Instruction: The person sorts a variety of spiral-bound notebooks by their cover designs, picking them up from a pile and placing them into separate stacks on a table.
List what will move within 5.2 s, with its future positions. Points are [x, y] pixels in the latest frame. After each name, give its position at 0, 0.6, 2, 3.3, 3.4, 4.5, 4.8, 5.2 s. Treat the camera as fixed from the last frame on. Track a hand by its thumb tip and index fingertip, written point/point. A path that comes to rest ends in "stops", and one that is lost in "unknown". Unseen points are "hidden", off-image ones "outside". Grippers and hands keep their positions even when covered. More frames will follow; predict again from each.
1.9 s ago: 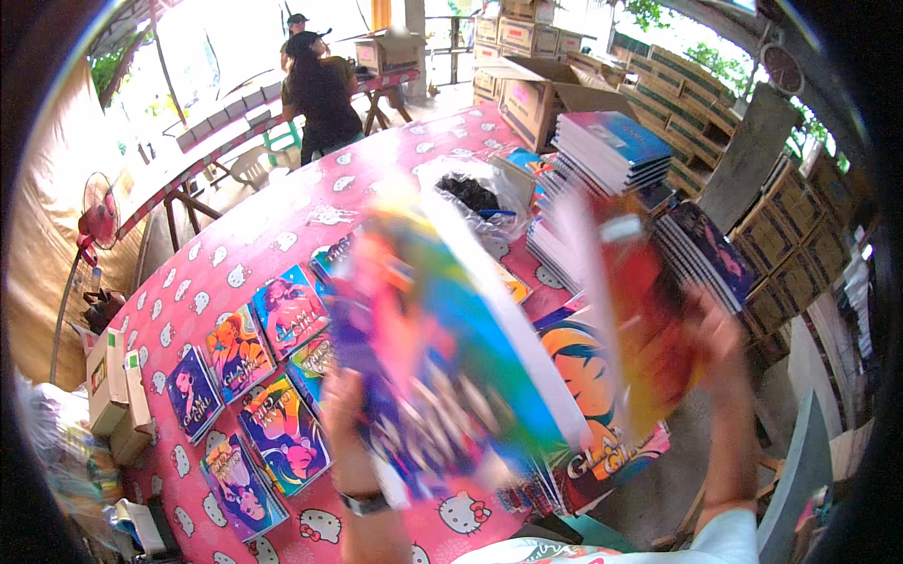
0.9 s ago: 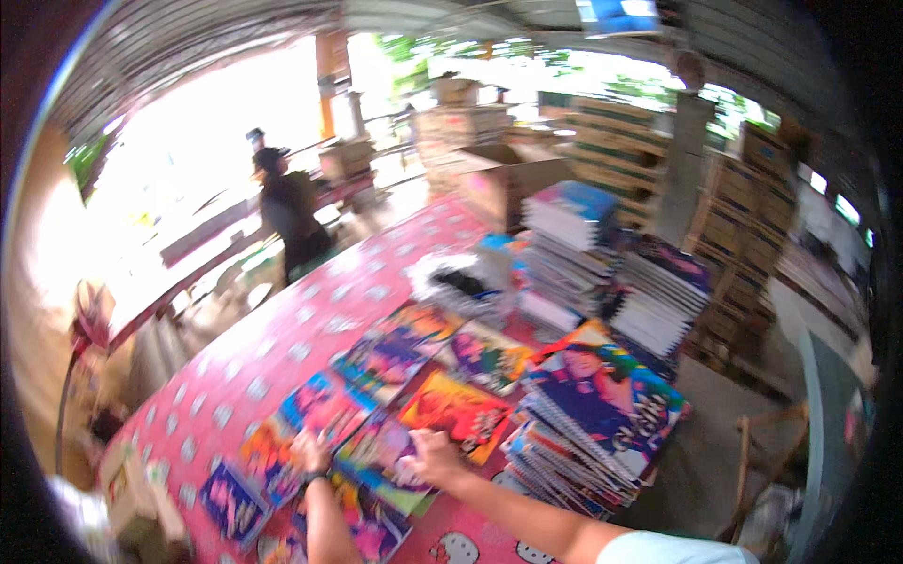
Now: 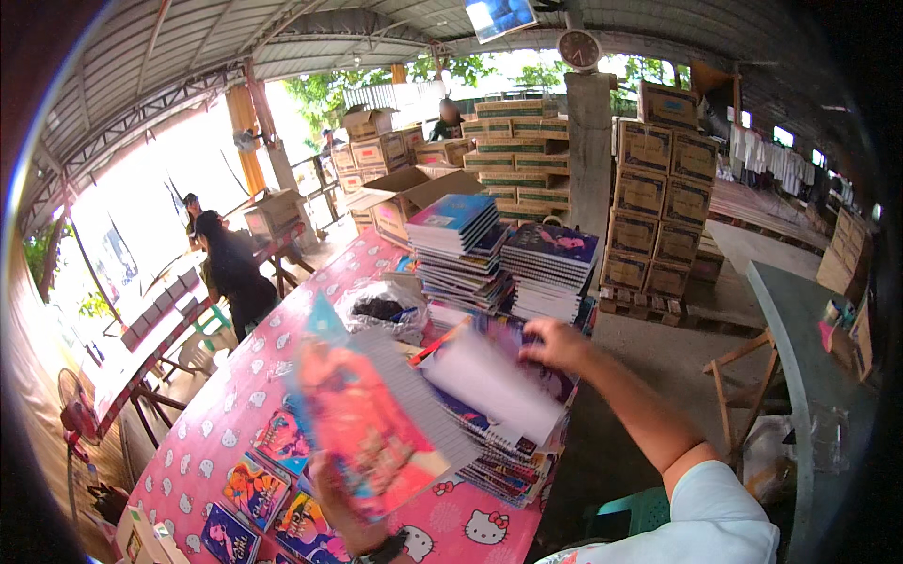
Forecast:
pink and light blue notebook: [370, 420] [487, 392] hidden hidden hidden hidden hidden hidden
orange portrait notebook: [254, 489] [254, 489] [379, 383] [504, 377] [504, 377] hidden hidden hidden
indigo, pink and yellow notebook: [308, 529] [308, 529] [524, 369] hidden hidden hidden hidden hidden
navy Glam Girl notebook: [229, 536] [229, 536] [229, 536] [219, 554] [213, 552] [503, 375] stops
purple portrait notebook: outside outside outside [318, 561] [314, 529] hidden hidden hidden
cream notebook with green-haired girl: [397, 370] [397, 370] [397, 370] [397, 370] [397, 370] [397, 370] [397, 370] [419, 364]
left hand: [324, 464]/[329, 446] [405, 443]/[360, 431] [388, 460]/[365, 448] outside outside [347, 491]/[323, 482] [314, 528]/[308, 522] [358, 498]/[354, 491]
right hand: [519, 351]/[525, 331] [498, 388]/[497, 341] [538, 333]/[538, 315] outside/[328, 556] [363, 539]/[353, 517] [532, 443]/[505, 413] [349, 444]/[348, 436] [412, 372]/[417, 366]

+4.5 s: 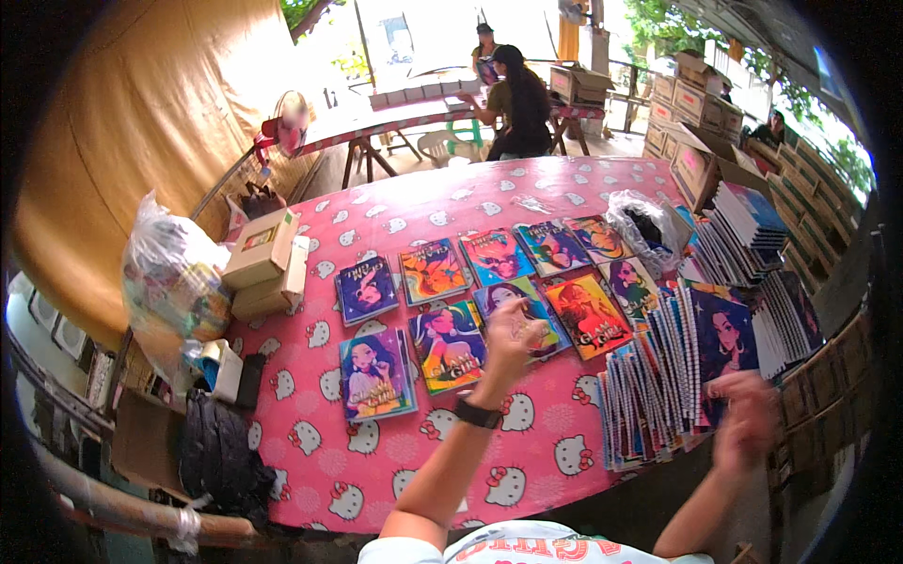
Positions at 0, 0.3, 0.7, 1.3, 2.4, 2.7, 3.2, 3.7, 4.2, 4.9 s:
cream notebook with green-haired girl: [631, 286] [631, 286] [633, 291] [504, 285] [452, 368] hidden hidden hidden hidden hidden
orange and purple face notebook: [598, 237] [598, 237] [598, 237] [574, 232] [476, 352] [495, 343] [473, 347] hidden hidden hidden
red and yellow notebook: [588, 313] [588, 313] [588, 313] [588, 313] [558, 306] [460, 363] [442, 374] [450, 401] [428, 431] [421, 440]
blue-green rainbow notebook: [553, 245] [553, 245] [553, 245] [553, 245] [553, 245] [541, 239] [479, 294] [489, 330] [474, 420] [449, 401]
green and lavender notebook: [519, 313] [519, 313] [519, 313] [519, 313] [519, 313] [519, 313] [519, 313] [519, 313] [519, 313] [475, 432]
left hand: [525, 327]/[507, 306] [450, 334]/[448, 326] [507, 343]/[508, 335] [506, 312]/[503, 306] [454, 367]/[448, 366] [445, 383]/[439, 370] [426, 381]/[426, 375] [442, 409]/[434, 394] [432, 429]/[423, 423] [422, 439]/[419, 438]
right hand: [720, 410]/[720, 371] [540, 298]/[543, 291] [620, 292]/[625, 291] [582, 259]/[593, 250] [521, 338]/[521, 329] [523, 271]/[536, 256] [506, 304]/[505, 304] [515, 339]/[534, 328] [513, 383]/[523, 362] [496, 426]/[497, 403]

